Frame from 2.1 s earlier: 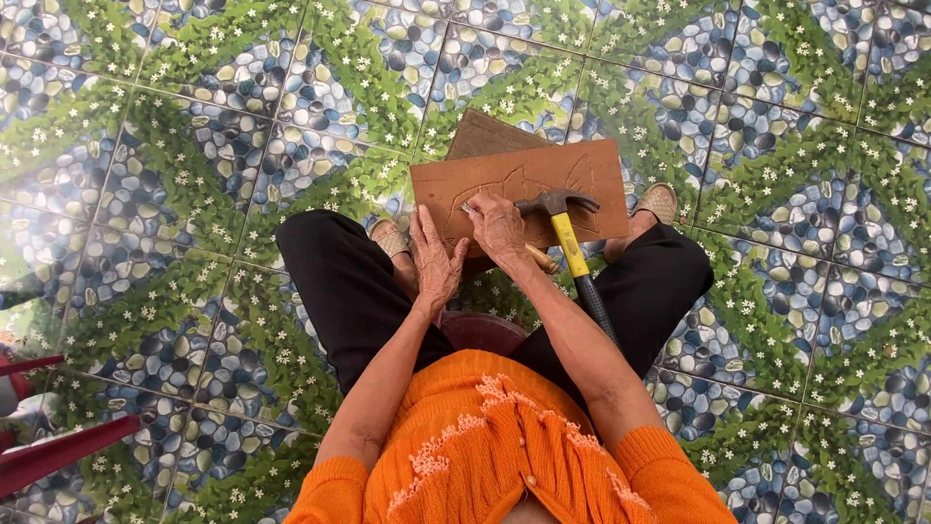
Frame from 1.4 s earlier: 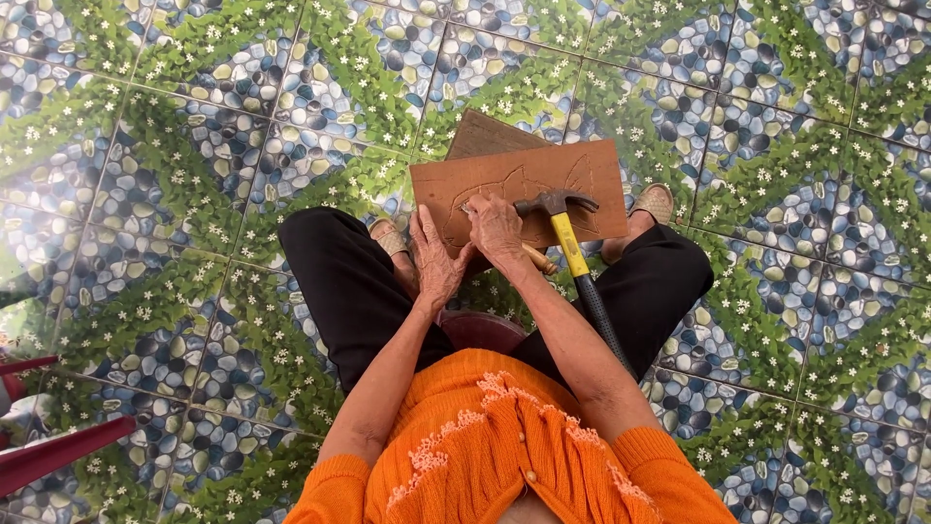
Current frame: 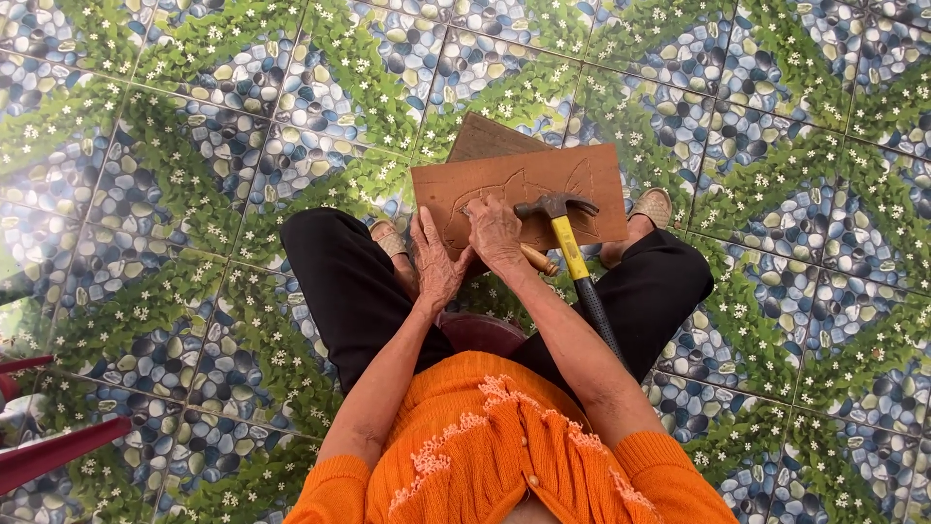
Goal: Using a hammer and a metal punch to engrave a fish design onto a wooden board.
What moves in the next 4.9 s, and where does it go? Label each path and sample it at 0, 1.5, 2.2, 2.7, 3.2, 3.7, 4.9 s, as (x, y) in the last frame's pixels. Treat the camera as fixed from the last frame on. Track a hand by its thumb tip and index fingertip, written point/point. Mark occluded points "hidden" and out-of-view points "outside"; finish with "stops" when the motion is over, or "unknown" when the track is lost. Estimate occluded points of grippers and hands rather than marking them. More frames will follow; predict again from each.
metal punch with wooden handle: (532, 256) (535, 247) (535, 261) (538, 238) (536, 240) (533, 250) (541, 229)

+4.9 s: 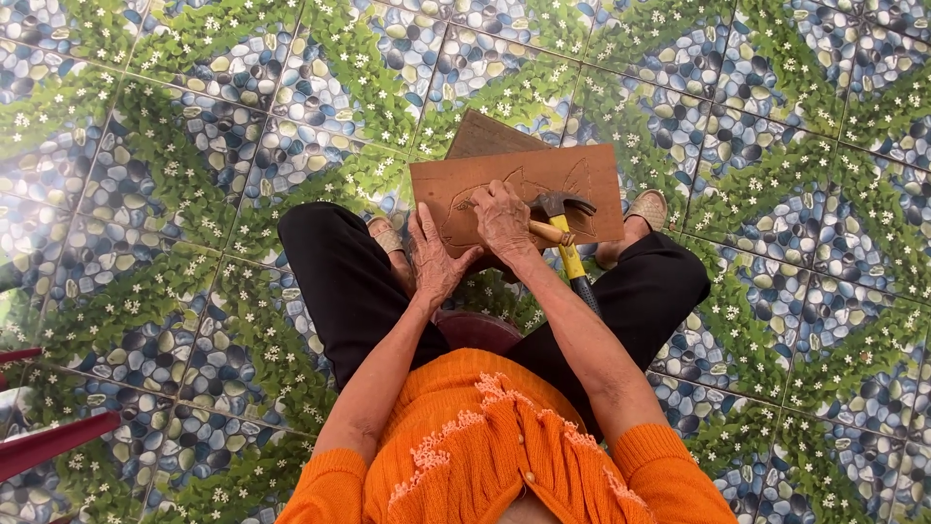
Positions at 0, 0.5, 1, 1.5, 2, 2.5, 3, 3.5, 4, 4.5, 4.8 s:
metal punch with wooden handle: (540, 229) (539, 221) (537, 226) (538, 229) (530, 249) (531, 252) (537, 249) (539, 231) (531, 247) (532, 252) (598, 262)
right hand: (478, 209)/(477, 205) (478, 207)/(478, 206) (477, 207)/(476, 208) (477, 209)/(478, 208) (477, 214)/(479, 211) (479, 214)/(480, 212) (481, 210)/(482, 209) (478, 208)/(479, 208) (483, 223)/(478, 212) (479, 228)/(479, 219) (540, 204)/(542, 199)

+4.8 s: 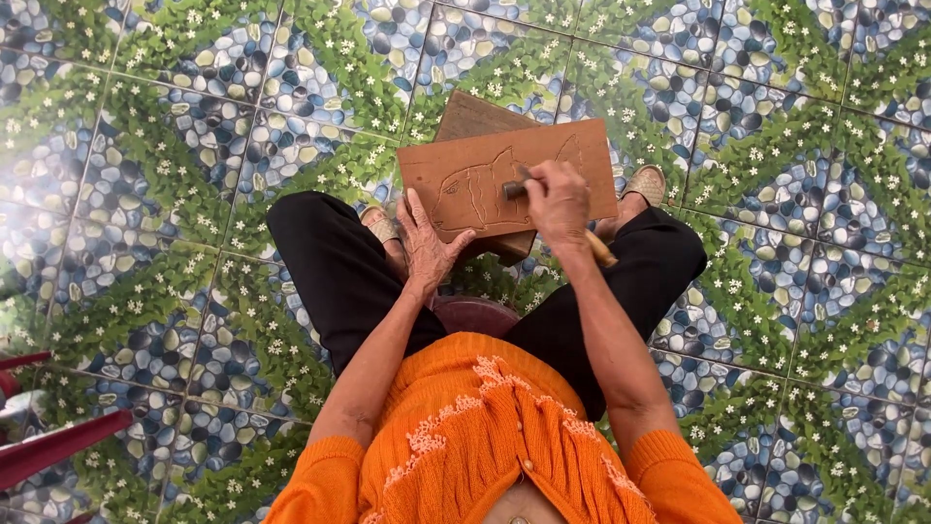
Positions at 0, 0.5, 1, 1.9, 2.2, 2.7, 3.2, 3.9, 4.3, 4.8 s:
claw hammer with yellow and black handle: (553, 226) (553, 226) (553, 226) (564, 236) (567, 241) (560, 240) stops
metal punch with wooden handle: (591, 240) (620, 260) (541, 266) (411, 223) (421, 236) (445, 250) (488, 268) (420, 216) (421, 223) (404, 221)
left hand: (476, 234)/(410, 186) (438, 186)/(398, 153) (524, 263)/(538, 232) (435, 209)/(434, 199) (442, 222)/(441, 210) (464, 244)/(463, 229) (500, 265)/(502, 250) (437, 212)/(424, 196) (431, 216)/(420, 202) (416, 213)/(407, 203)
right hand: (529, 184)/(531, 179) (561, 205)/(564, 201) (546, 195)/(537, 188) (550, 251)/(567, 243) (545, 253)/(553, 256) (542, 256)/(542, 252) (513, 243)/(531, 213) (539, 252)/(556, 240) stops

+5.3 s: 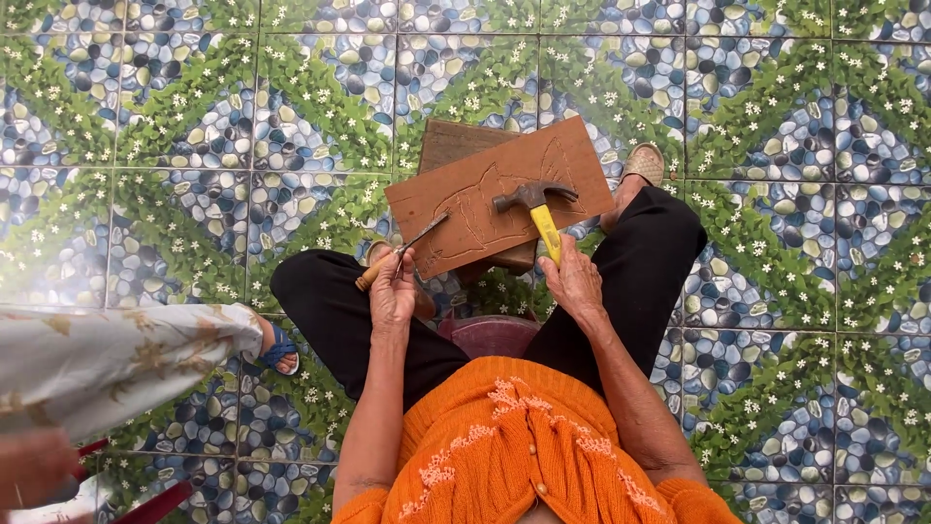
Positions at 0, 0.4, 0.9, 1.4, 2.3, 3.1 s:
claw hammer with yellow and black handle: (553, 242) (552, 240) (553, 243) (540, 250) (479, 331) (592, 296)
metal punch with wooden handle: (394, 255) (394, 255) (398, 250) (425, 254) (435, 251) (404, 253)
left hand: (397, 257)/(391, 250) (394, 258)/(389, 248) (379, 256)/(385, 244) (442, 246)/(424, 238) (440, 246)/(427, 241) (416, 247)/(403, 238)
right hand: (543, 260)/(557, 242) (541, 258)/(556, 242) (542, 252)/(546, 247) (540, 270)/(547, 257) (483, 338)/(484, 329) (578, 302)/(575, 313)

